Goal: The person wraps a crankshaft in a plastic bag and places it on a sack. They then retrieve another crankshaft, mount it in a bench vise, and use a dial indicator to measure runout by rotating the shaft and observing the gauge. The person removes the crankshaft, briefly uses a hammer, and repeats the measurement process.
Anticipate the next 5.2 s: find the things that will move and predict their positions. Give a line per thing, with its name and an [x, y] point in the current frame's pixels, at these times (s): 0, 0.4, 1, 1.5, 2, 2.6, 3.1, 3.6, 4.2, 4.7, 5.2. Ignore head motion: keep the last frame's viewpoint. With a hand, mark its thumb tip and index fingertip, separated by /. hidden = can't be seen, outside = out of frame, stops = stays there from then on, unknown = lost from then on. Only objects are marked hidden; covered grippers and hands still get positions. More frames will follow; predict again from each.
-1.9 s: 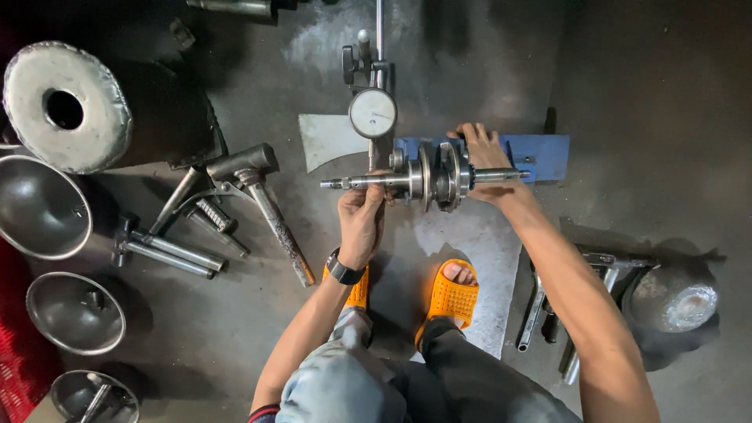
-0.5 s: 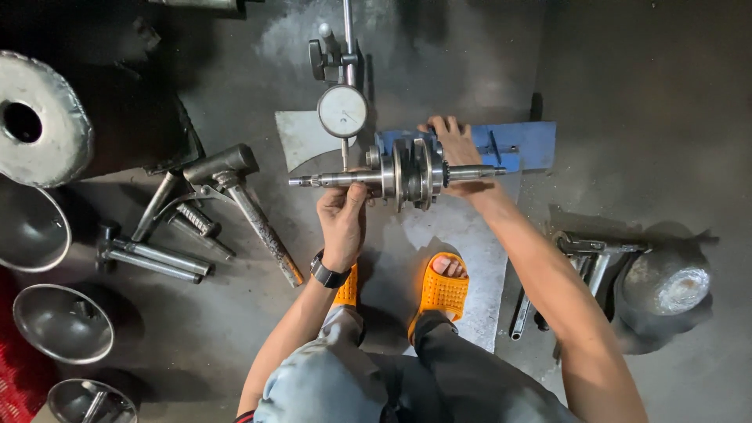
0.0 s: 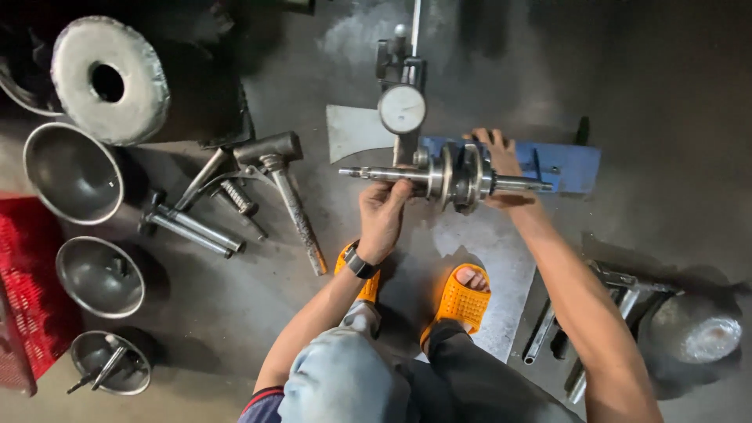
steel crankshaft with connecting rod: [459, 177] [460, 179] [462, 179] [467, 183] [474, 184] [476, 182] [465, 185] [451, 184] [438, 178] [443, 183] [473, 182]
left hand: [410, 175]/[415, 183] [410, 180]/[413, 183] [394, 207]/[390, 195] [396, 253]/[400, 245] [391, 251]/[398, 244] [390, 250]/[398, 244] [393, 246]/[401, 244] [393, 245]/[399, 243] [390, 242]/[397, 241] [387, 233]/[393, 231] [396, 115]/[375, 36]
right hand: [472, 182]/[465, 145] [463, 182]/[464, 144] [512, 163]/[523, 135] [530, 182]/[523, 193] [540, 194]/[530, 177] [554, 191]/[563, 184] [528, 195]/[538, 149] [511, 175]/[508, 171] [547, 175]/[545, 202] [531, 177]/[544, 170] [562, 172]/[548, 171]

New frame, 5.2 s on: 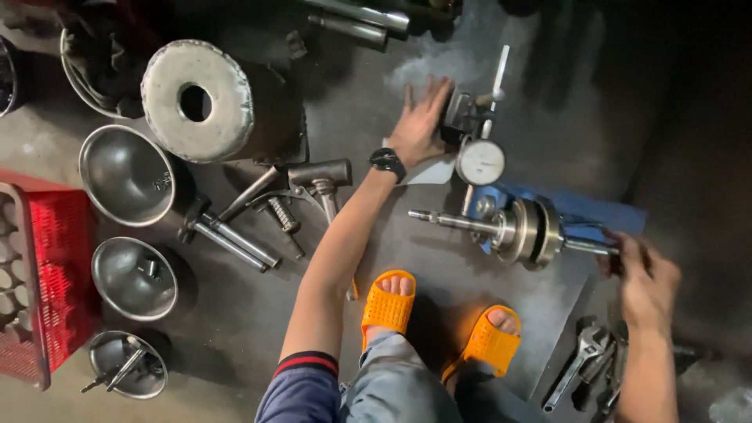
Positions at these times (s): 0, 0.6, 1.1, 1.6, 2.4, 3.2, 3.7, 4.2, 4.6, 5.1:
dial indicator on magnetic stand: [478, 148] [442, 144] [435, 151] stops
left hand: [452, 155]/[448, 82] [424, 125]/[420, 74] [407, 131]/[414, 75] [427, 150]/[402, 88] [435, 122]/[445, 135] [442, 126]/[453, 119] [413, 123]/[443, 124] [413, 198]/[424, 201] [420, 275]/[434, 275] [422, 272]/[434, 271]
right hand: [626, 237]/[610, 233] [602, 243]/[596, 237] [602, 246]/[595, 241] [621, 239]/[601, 242] [607, 242]/[591, 243] [608, 244]/[594, 244] [601, 241]/[588, 260] [598, 260]/[595, 247] [600, 258]/[593, 251] [605, 258]/[591, 247]

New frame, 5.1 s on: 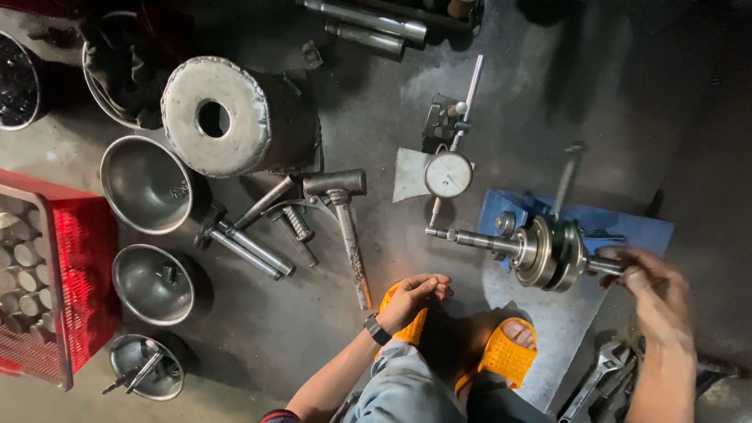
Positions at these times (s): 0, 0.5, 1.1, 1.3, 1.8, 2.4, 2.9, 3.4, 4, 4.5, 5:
left hand: [435, 282]/[448, 281] [435, 284]/[448, 282] [419, 219]/[421, 216] [420, 141]/[407, 167] [428, 142]/[436, 139] [441, 162]/[419, 96] [426, 132]/[427, 90] [425, 132]/[428, 90] [433, 130]/[428, 92] [427, 134]/[428, 91] [440, 135]/[429, 91]
right hand: [627, 273]/[611, 260] [614, 281]/[617, 262] [620, 264]/[604, 274] [614, 276]/[614, 258] [635, 263]/[615, 252] [624, 275]/[612, 246] [619, 269]/[611, 272] [623, 281]/[610, 256] [616, 278]/[617, 265] [634, 277]/[609, 251] [635, 278]/[653, 276]

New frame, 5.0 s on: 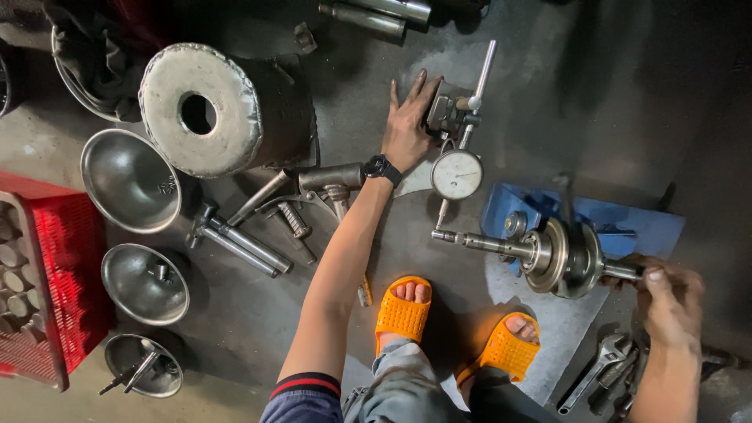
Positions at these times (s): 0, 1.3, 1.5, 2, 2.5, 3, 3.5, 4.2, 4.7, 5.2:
steel crankshaft with connecting rod: [562, 258] [562, 256] [563, 255] [563, 256] [562, 255] [562, 257] [557, 249] [481, 399] [253, 340] [255, 327]
left hand: [446, 127]/[436, 81] [452, 310]/[455, 302] [450, 310]/[453, 301] [449, 304]/[453, 295] [449, 305]/[454, 295] [449, 303]/[454, 295] [468, 280]/[468, 247] outside/[396, 409] [232, 366]/[227, 361] [235, 347]/[231, 340]
right hand: [649, 277]/[667, 274] [638, 274]/[629, 273] [634, 279]/[636, 265] [640, 287]/[637, 259] [636, 279]/[630, 272] [632, 284]/[639, 266] [627, 284]/[634, 261] [562, 420]/[533, 399] [273, 318]/[274, 317] [281, 356]/[275, 353]

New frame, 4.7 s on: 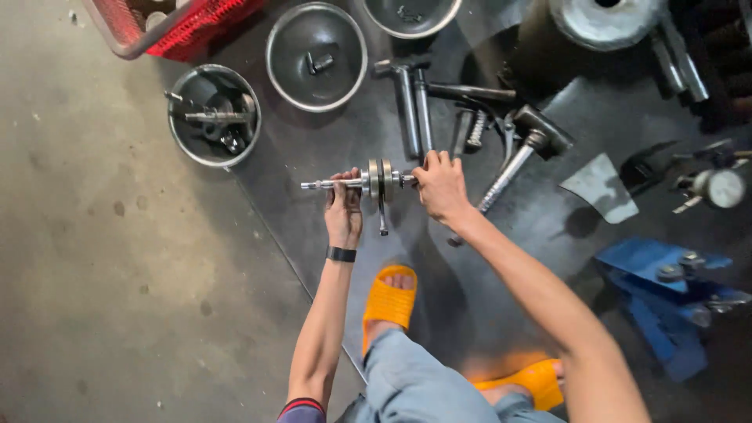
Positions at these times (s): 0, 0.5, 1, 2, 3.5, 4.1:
steel crankshaft with connecting rod: [380, 180] [373, 174] [371, 176] [371, 176] [370, 178] [535, 223]
short thick threaded bolt: [477, 129] [477, 129] [457, 170] [354, 150] [461, 125] [461, 125]
steel punch pin with flat head: [461, 135] [461, 135] [461, 135] [437, 175] [477, 161] [477, 161]
left hand: [337, 182]/[340, 175] [335, 175]/[338, 166] [438, 241]/[415, 191] [350, 159]/[349, 141] [357, 221]/[345, 206] [528, 221]/[530, 188]
right hand: [417, 178]/[419, 178] [416, 208]/[406, 203] [457, 171]/[460, 164] [442, 177]/[428, 191] [418, 178]/[418, 178] [735, 327]/[724, 325]

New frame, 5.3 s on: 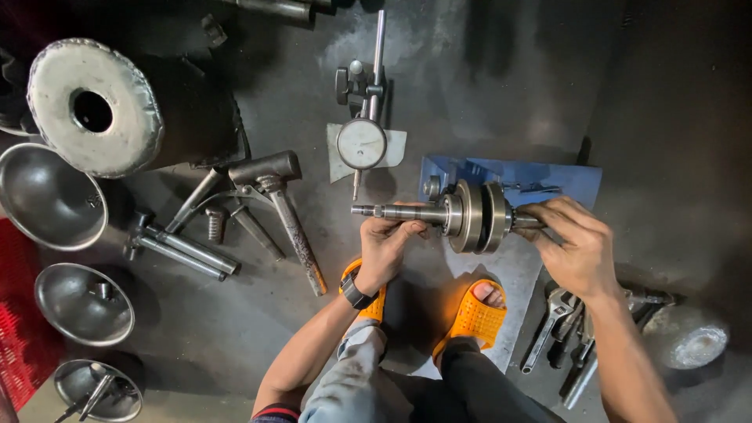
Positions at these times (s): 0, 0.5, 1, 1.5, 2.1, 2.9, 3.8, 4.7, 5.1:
steel crankshaft with connecting rod: [478, 217] [475, 214] [486, 213] [488, 214] [489, 215] [488, 216] [521, 319] outside outside
left hand: [420, 224]/[426, 222] [420, 219]/[424, 222] [409, 265]/[413, 250] [412, 271]/[418, 262] [409, 268]/[417, 261] [405, 252]/[408, 232] [488, 287]/[521, 298] [330, 223]/[341, 209] [367, 240]/[375, 235]
right hand: [519, 227]/[522, 213] [519, 224]/[521, 207] [555, 207]/[543, 232] [553, 230]/[552, 210] [551, 234]/[553, 209] [546, 226]/[545, 215] [676, 296]/[605, 267] outside outside

